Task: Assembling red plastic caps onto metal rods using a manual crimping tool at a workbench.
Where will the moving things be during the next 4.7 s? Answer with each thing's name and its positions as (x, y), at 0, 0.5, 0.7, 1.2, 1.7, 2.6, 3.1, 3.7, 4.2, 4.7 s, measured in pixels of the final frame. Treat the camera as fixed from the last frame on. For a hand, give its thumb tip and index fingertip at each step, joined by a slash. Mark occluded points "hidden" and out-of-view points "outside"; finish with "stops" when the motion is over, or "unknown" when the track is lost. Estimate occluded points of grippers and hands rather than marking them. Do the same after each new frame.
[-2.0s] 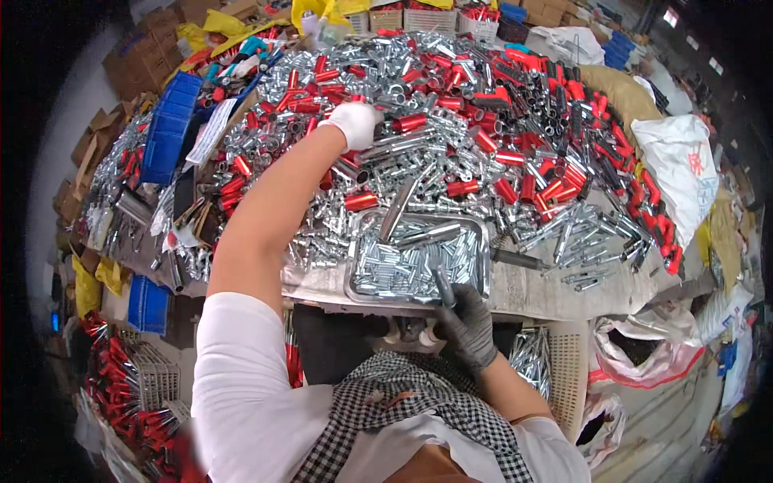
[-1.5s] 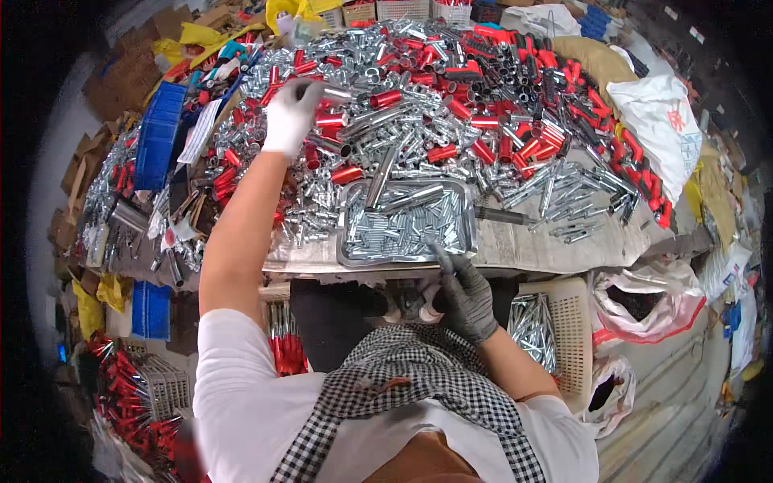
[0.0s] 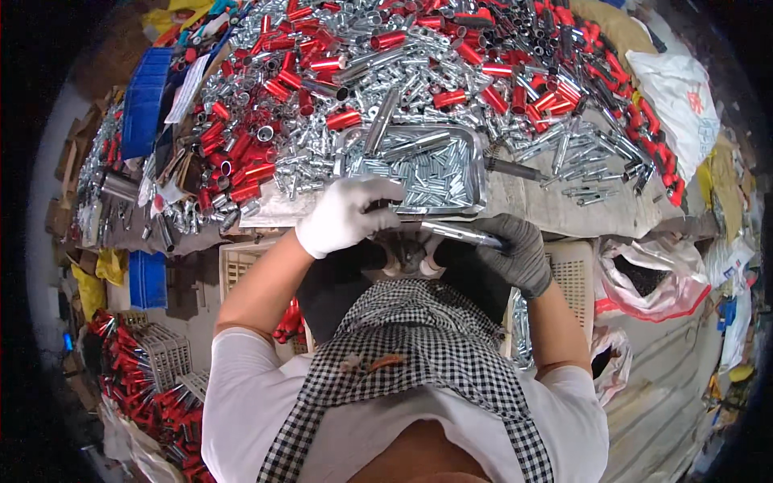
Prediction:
steel inner rod: (465, 235) (437, 251) (440, 232) (492, 219) (455, 241) hidden hidden hidden hidden hidden
long steel barrel tube: (418, 146) (418, 146) (418, 146) (421, 144) (383, 228) (429, 247) (455, 217) (441, 234) (415, 252) (454, 213)
left hand: (393, 221)/(399, 195) (419, 266)/(430, 240) (418, 240)/(430, 205) (400, 155)/(406, 133) (367, 240)/(376, 212) (414, 262)/(430, 235) (405, 152)/(406, 137) (423, 243)/(421, 235) (407, 264)/(401, 236) (484, 118)/(491, 79)
right hand: (482, 249)/(478, 226) (437, 265)/(436, 222) (450, 252)/(452, 220) (492, 240)/(499, 222) (459, 258)/(461, 235) (426, 266)/(430, 226) (460, 240)/(469, 215) (435, 253)/(443, 221) (429, 268)/(433, 235) (468, 249)/(469, 215)

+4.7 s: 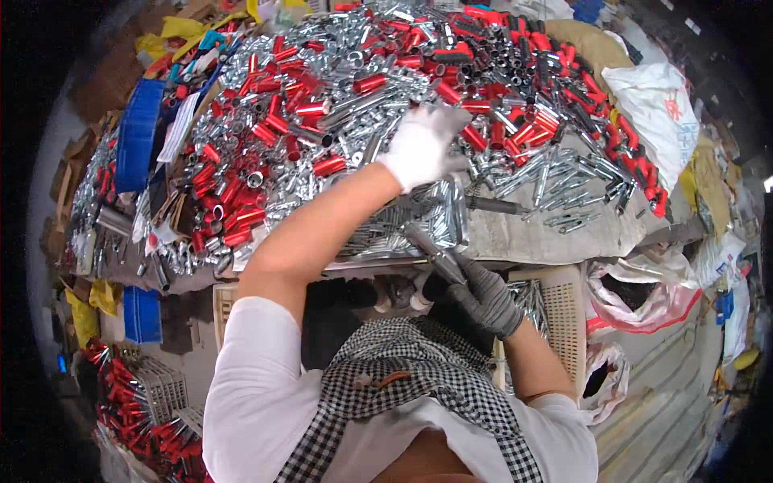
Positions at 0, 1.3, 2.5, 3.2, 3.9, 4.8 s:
long steel barrel tube: (436, 255) (413, 258) (374, 344) hidden hidden hidden
red cylindrical sleeve: (475, 138) (354, 234) (378, 297) (364, 270) (348, 261) (361, 255)
left hand: (461, 159)/(465, 120) (348, 247)/(351, 223) (371, 276)/(394, 266) (379, 294)/(370, 287) (356, 280)/(347, 263) (361, 263)/(349, 255)
right hand: (452, 288)/(451, 255) (428, 306)/(414, 286) (460, 193)/(482, 188) (480, 168)/(486, 151) (369, 246)/(354, 232) (372, 258)/(361, 221)

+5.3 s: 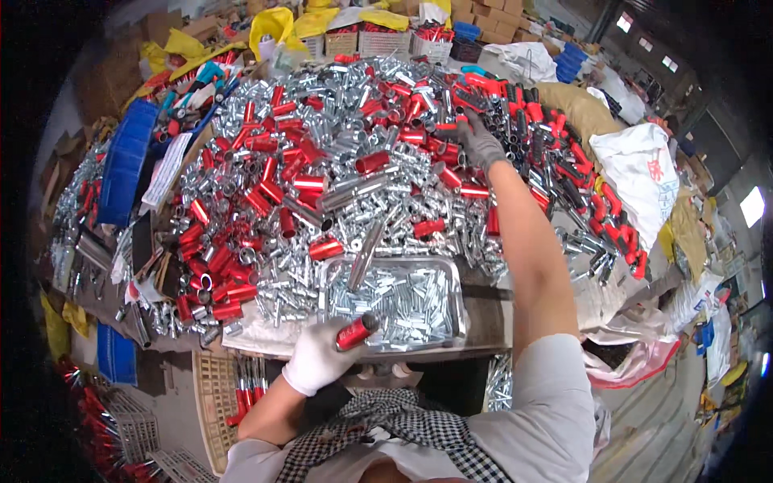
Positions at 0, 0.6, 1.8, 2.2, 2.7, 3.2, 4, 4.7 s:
red cylindrical sleeve: (354, 333) (355, 335) (388, 420) (377, 379) (378, 392) (382, 389) (357, 363) hidden
red pistol-grip handle: hidden (485, 138) (447, 397) (428, 409) (430, 409) (432, 410) (393, 395) (320, 451)
left hand: (364, 347)/(352, 334) (366, 352)/(353, 335) (376, 435)/(368, 421) (345, 365)/(340, 362) (359, 396)/(353, 383) (362, 392)/(353, 381) (292, 327)/(295, 306) (331, 438)/(330, 434)
right hand: (457, 125)/(469, 112) (482, 120)/(493, 110) (440, 420)/(414, 425) (413, 404)/(392, 385) (421, 411)/(410, 394) (417, 413)/(406, 392) (386, 400)/(376, 375) (425, 272)/(445, 239)

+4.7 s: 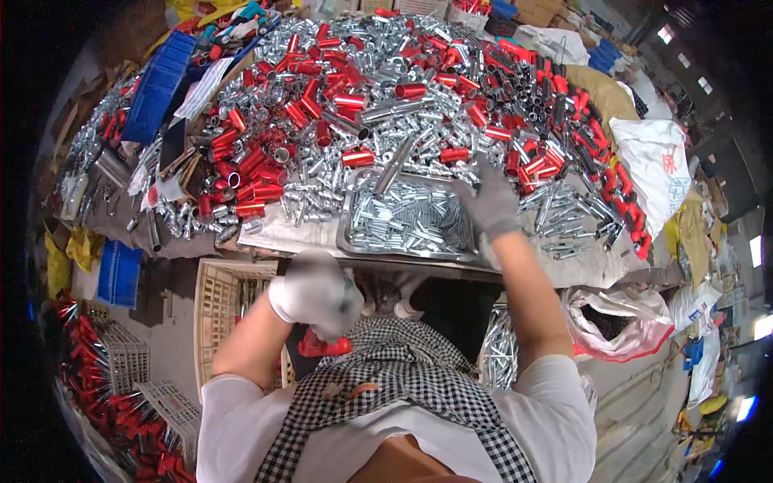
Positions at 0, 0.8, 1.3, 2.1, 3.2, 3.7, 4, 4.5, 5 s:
red pistol-grip handle: (324, 345) hidden hidden hidden hidden (309, 338) (321, 340) (327, 349) (320, 337)
short steel nose sleeve: hidden hidden hidden hidden hidden (397, 108) (436, 210) (390, 297) (387, 286)
left hand: (339, 330)/(338, 327) (366, 307)/(375, 270) (348, 278)/(347, 258) (345, 270)/(344, 250) (346, 282)/(349, 262) (361, 292)/(362, 274) (373, 293)/(374, 275) (393, 312)/(391, 287) (385, 314)/(373, 297)
right hand: (452, 192)/(474, 168) (372, 292)/(355, 274) (338, 116)/(338, 111) (318, 142)/(314, 130) (322, 126)/(331, 117) (408, 106)/(396, 97) (434, 238)/(426, 213) (406, 305)/(381, 284) (389, 300)/(374, 244)

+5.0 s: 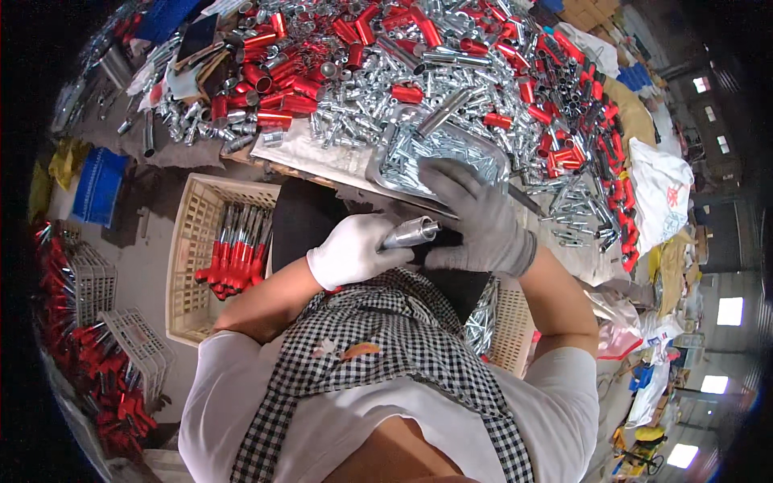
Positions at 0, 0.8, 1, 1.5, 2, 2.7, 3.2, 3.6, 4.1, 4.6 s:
long steel barrel tube: hidden hidden hidden hidden (385, 228) hidden hidden hidden (381, 240) (273, 219)
red cylindrical sleeve: hidden hidden hidden hidden (432, 242) hidden hidden hidden (413, 261) (306, 232)
red pistol-grip handle: (329, 277) (319, 254) (342, 256) (406, 262) (471, 267) (420, 276) (427, 276) (434, 275) (445, 274) (346, 263)
short steel nose sleeve: (412, 232) (417, 252) (407, 258) (421, 257) (319, 203) hidden hidden hidden (358, 222) (248, 208)
left hand: (404, 261)/(394, 241) (412, 272)/(399, 252) (406, 284)/(405, 264) (430, 267)/(442, 226) (362, 212)/(383, 216) (399, 273)/(397, 278) (392, 257)/(390, 258) (389, 262)/(384, 259) (348, 204)/(363, 197) (246, 211)/(283, 211)
right hand: (420, 246)/(418, 184) (427, 261)/(418, 222) (433, 296)/(407, 215) (386, 270)/(382, 253) (482, 261)/(435, 249) (416, 271)/(414, 275) (379, 233)/(383, 225) (384, 238)/(382, 235) (441, 290)/(427, 265) (353, 246)/(328, 251)

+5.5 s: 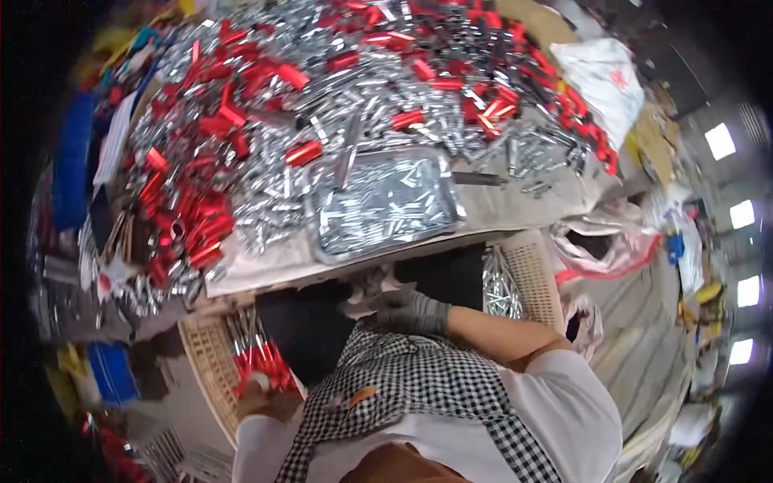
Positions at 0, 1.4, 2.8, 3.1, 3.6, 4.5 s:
steel inner rod: hidden (451, 225) (406, 277) (416, 283) (412, 223) (436, 240)
left hand: (233, 387)/(238, 383) (344, 195)/(331, 175) (401, 291)/(395, 258) (422, 304)/(425, 264) (374, 142)/(359, 134) (328, 215)/(337, 182)
right hand: (373, 321)/(363, 314) (456, 212)/(441, 223) (410, 291)/(397, 255) (421, 292)/(395, 264) (434, 257)/(417, 236) (450, 256)/(449, 235)

